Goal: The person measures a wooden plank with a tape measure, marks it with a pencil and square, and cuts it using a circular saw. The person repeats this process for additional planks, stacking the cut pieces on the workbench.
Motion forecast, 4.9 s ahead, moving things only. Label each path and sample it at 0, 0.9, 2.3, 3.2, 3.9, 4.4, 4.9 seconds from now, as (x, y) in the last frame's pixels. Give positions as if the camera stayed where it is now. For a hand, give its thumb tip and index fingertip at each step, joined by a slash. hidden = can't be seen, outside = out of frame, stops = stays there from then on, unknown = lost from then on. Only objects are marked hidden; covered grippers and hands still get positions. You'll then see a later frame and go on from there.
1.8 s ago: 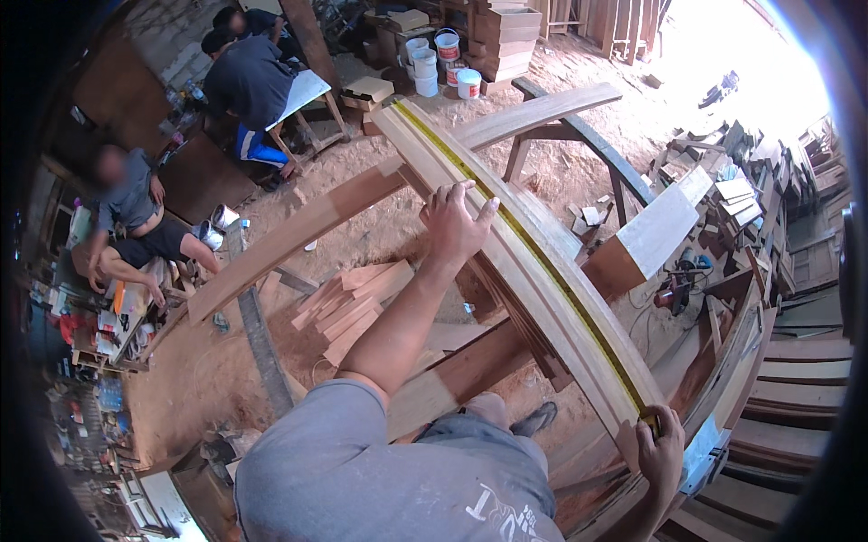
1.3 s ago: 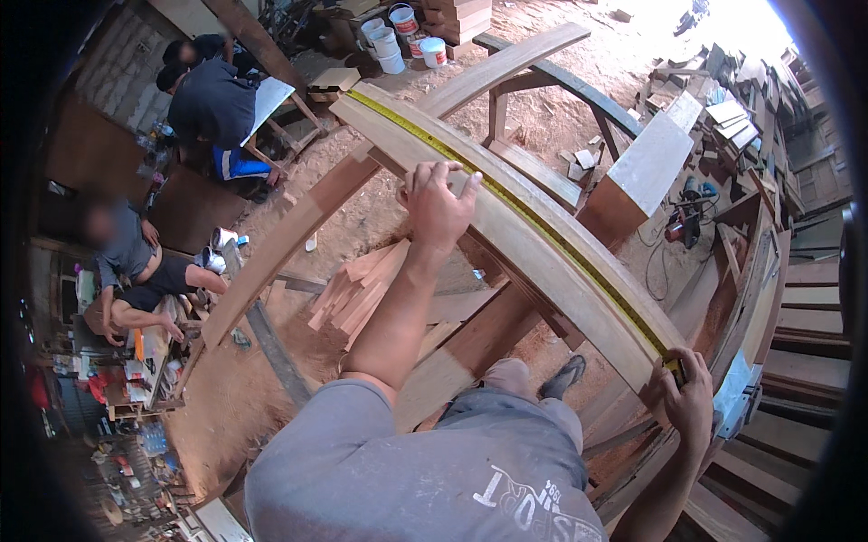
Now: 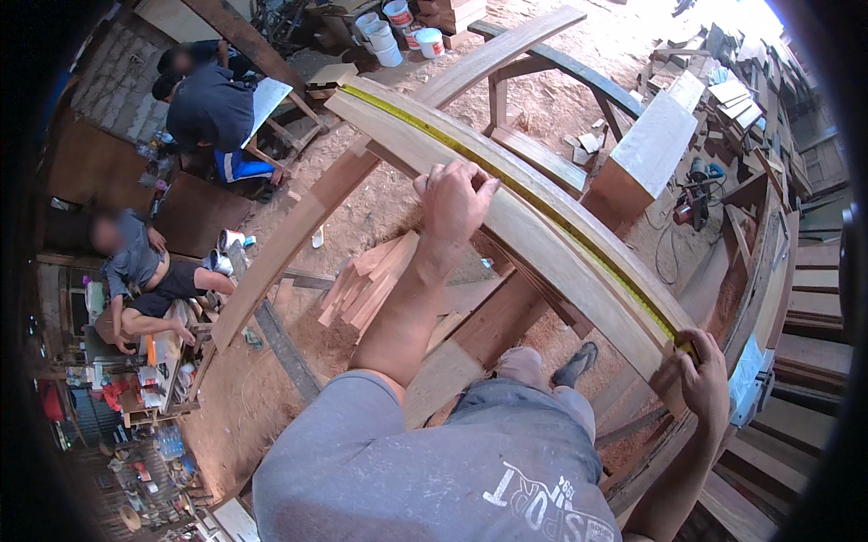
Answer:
yellow tape measure: (532, 199) (632, 315) (684, 465) (666, 504) hidden hidden hidden
long smooth wooden plank: (522, 210) (522, 210) (558, 240) (472, 252) (354, 332) (322, 359) (304, 398)
long knotty pale plank: hidden hidden hidden (519, 195) (519, 195) (484, 176) (525, 147)
left hand: (496, 182)/(483, 183) (492, 177)/(477, 174) (467, 190)/(426, 181) (424, 233)/(427, 227) (253, 334)/(267, 312) (238, 365)/(253, 350) (232, 404)/(248, 392)
right hand: (683, 357)/(684, 338) (720, 446)/(721, 444) (686, 452)/(697, 460) (702, 328)/(713, 302) (593, 311)/(609, 234) (599, 307)/(617, 243) (653, 297)/(658, 234)

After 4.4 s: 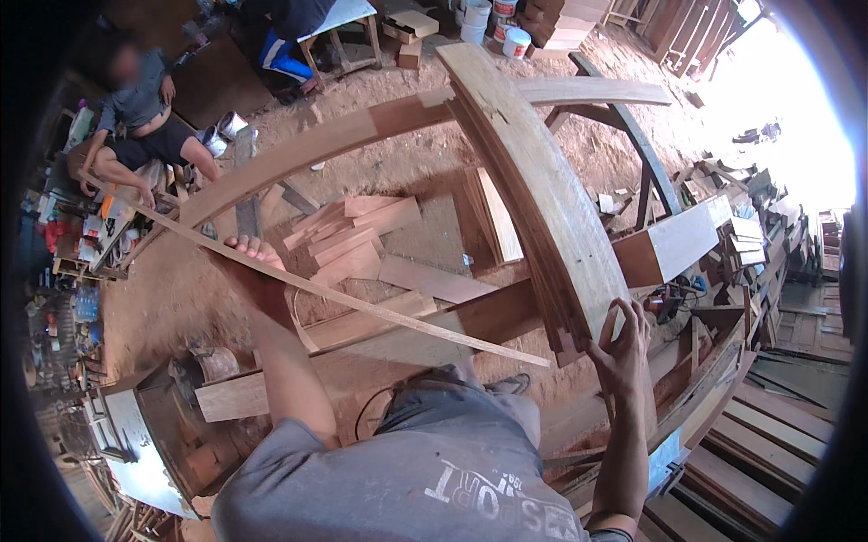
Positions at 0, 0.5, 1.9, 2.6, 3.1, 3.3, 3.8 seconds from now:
long smooth wooden plank: (305, 285) (279, 302) (251, 387) (209, 359) (247, 205) (274, 188) (376, 206)
long knotty pale plank: (549, 190) (596, 187) (655, 235) (546, 153) stops
left hand: (205, 252)/(230, 243) (183, 295)/(208, 288) (166, 481)/(165, 446) (170, 457)/(164, 434) (179, 320)/(186, 269) (220, 268)/(240, 235) (350, 334)/(334, 332)
right hand: (586, 347)/(624, 302) (633, 358)/(658, 311) (678, 333)/(655, 300) (578, 331)/(616, 287) (372, 283)/(390, 218) (309, 260)/(328, 215) (438, 253)/(434, 240)

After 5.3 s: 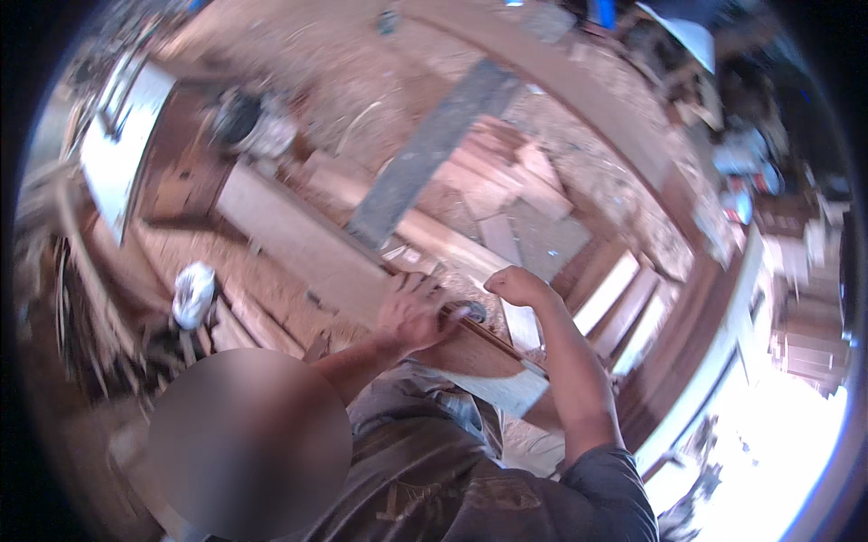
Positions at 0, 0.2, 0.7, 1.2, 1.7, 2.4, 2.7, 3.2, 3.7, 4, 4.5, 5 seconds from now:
long knotty pale plank: (712, 352) (712, 352) (712, 352) (628, 403) (630, 377) (626, 415) (635, 412) (577, 224) (534, 262) (536, 255) (547, 232) (674, 196)
bundle of short notched planks: hidden hidden hidden hidden hidden hidden hidden (664, 408) (664, 408) (679, 395) (683, 413) (668, 407)
left hand: (463, 313)/(445, 296) (455, 304)/(440, 290) (451, 277)/(442, 263) (615, 425)/(616, 405) (621, 433)/(627, 404) (639, 449)/(637, 430) (641, 445)/(635, 426) (673, 296)/(667, 260) (540, 289)/(542, 262) (530, 270)/(527, 249) (551, 232)/(534, 207) (653, 427)/(650, 396)
right hand: (488, 290)/(487, 288) (542, 316)/(544, 318) (547, 510)/(553, 504) (512, 529)/(552, 539) (509, 523)/(559, 523) outside outside (537, 519)/(573, 516) (573, 470)/(636, 465) (584, 452)/(645, 441) (613, 481)/(661, 463) (570, 489)/(626, 475)

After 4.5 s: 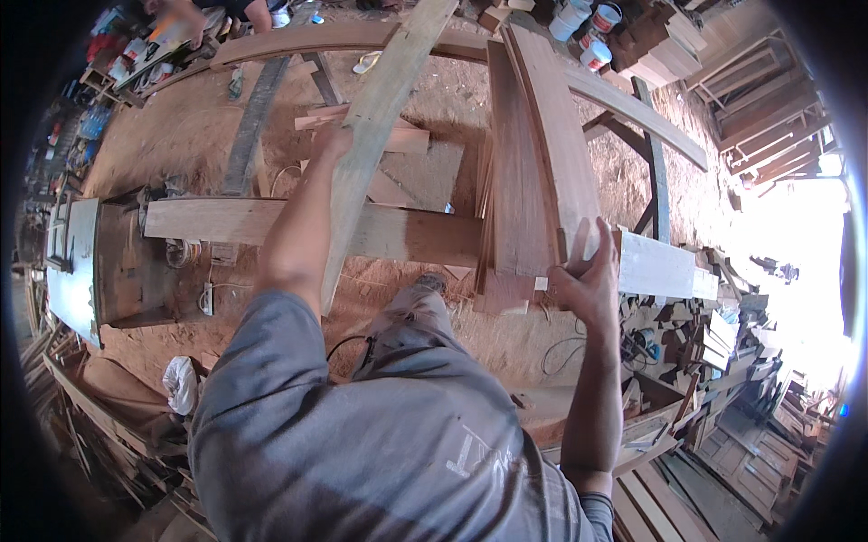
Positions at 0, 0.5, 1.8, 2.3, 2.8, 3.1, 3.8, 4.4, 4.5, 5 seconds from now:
long knotty pale plank: (369, 135) (415, 38) stops
bundle of short notched planks: (559, 149) (514, 142) (264, 157) (315, 148) (314, 158) (345, 133) (579, 172) (697, 271) (709, 282) (735, 298)
left hand: (350, 123)/(335, 120) (522, 172)/(507, 161) (263, 208)/(251, 183) (299, 183)/(290, 156) (290, 184)/(278, 169) (328, 165)/(322, 142) (567, 172)/(553, 147) (705, 289)/(706, 259) (722, 301)/(719, 274) (747, 315)/(747, 293)
right hand: (558, 271)/(602, 222) (476, 284)/(539, 235) (388, 206)/(424, 157) (478, 186)/(517, 155) (381, 203)/(406, 163) (488, 205)/(527, 177) (578, 224)/(621, 210) (642, 364)/(648, 355) (640, 380)/(643, 373) (639, 392)/(640, 387)

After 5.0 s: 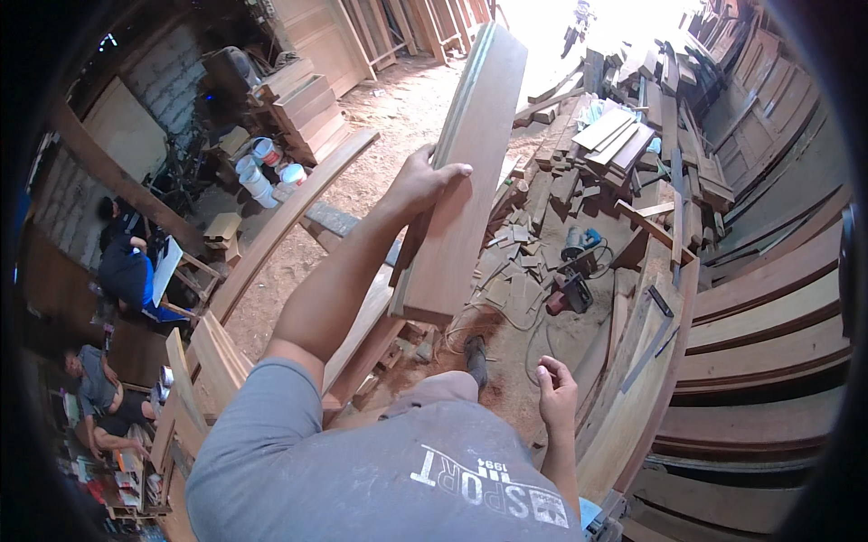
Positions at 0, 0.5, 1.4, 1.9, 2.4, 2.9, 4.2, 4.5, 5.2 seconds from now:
bundle of short notched planks: (461, 176) (487, 170) (479, 188) (476, 196) (490, 189) (496, 192) (479, 191) (469, 201) (472, 202)
short brown plank: hidden hidden hidden (474, 166) (469, 173) (475, 173) (461, 169) (424, 140) (467, 51)
left hand: (467, 170)/(451, 155) (484, 177)/(471, 158) (476, 199)/(461, 183) (470, 169)/(462, 183) (449, 184)/(440, 189) (452, 182)/(444, 184) (440, 169)/(436, 174) (403, 144)/(403, 151) (428, 52)/(422, 41)
right hand: (541, 370)/(543, 360) (578, 293)/(578, 290) (521, 167)/(514, 152) (500, 178)/(488, 159) (506, 185)/(491, 172) (510, 188)/(495, 175) (501, 178)/(490, 159) (504, 182)/(493, 163) (504, 180)/(495, 165)

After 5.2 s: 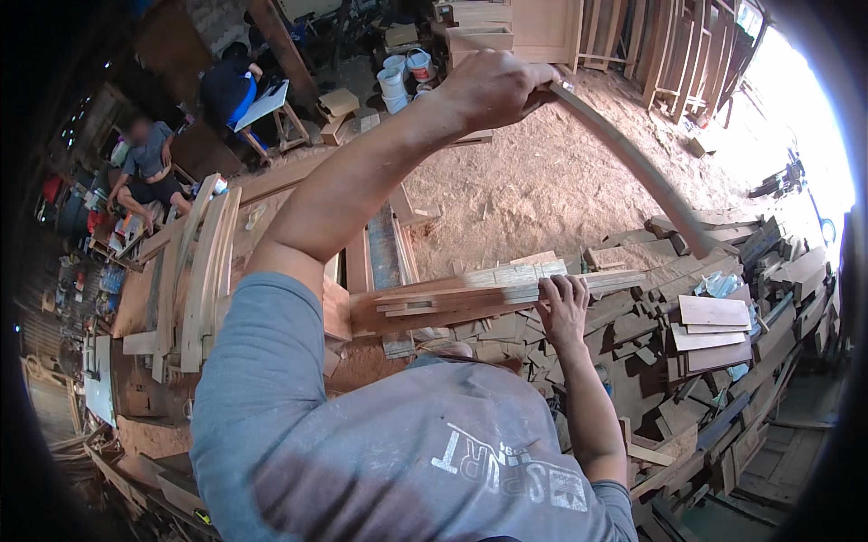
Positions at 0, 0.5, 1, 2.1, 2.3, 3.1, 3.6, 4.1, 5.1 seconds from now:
bundle of short notched planks: (488, 294) (494, 296) (518, 293) (515, 284) (509, 286) (498, 285) (496, 289) (502, 279) (508, 287)
short brown plank: (604, 135) (546, 147) (544, 260) hidden hidden hidden hidden hidden hidden
left hand: (546, 100)/(551, 77) (548, 145)/(547, 130) (545, 263)/(541, 254) (491, 299)/(495, 267) (486, 301)/(486, 268) (490, 299)/(488, 265) (494, 305)/(476, 270) (484, 285)/(465, 258) (525, 315)/(534, 251)
right hand: (542, 301)/(545, 280) (537, 300)/(541, 280) (534, 295)/(552, 267) (646, 270)/(617, 258) (649, 271)/(620, 258) (643, 271)/(618, 257) (634, 267)/(611, 257) (618, 230)/(610, 253) (636, 277)/(617, 286)

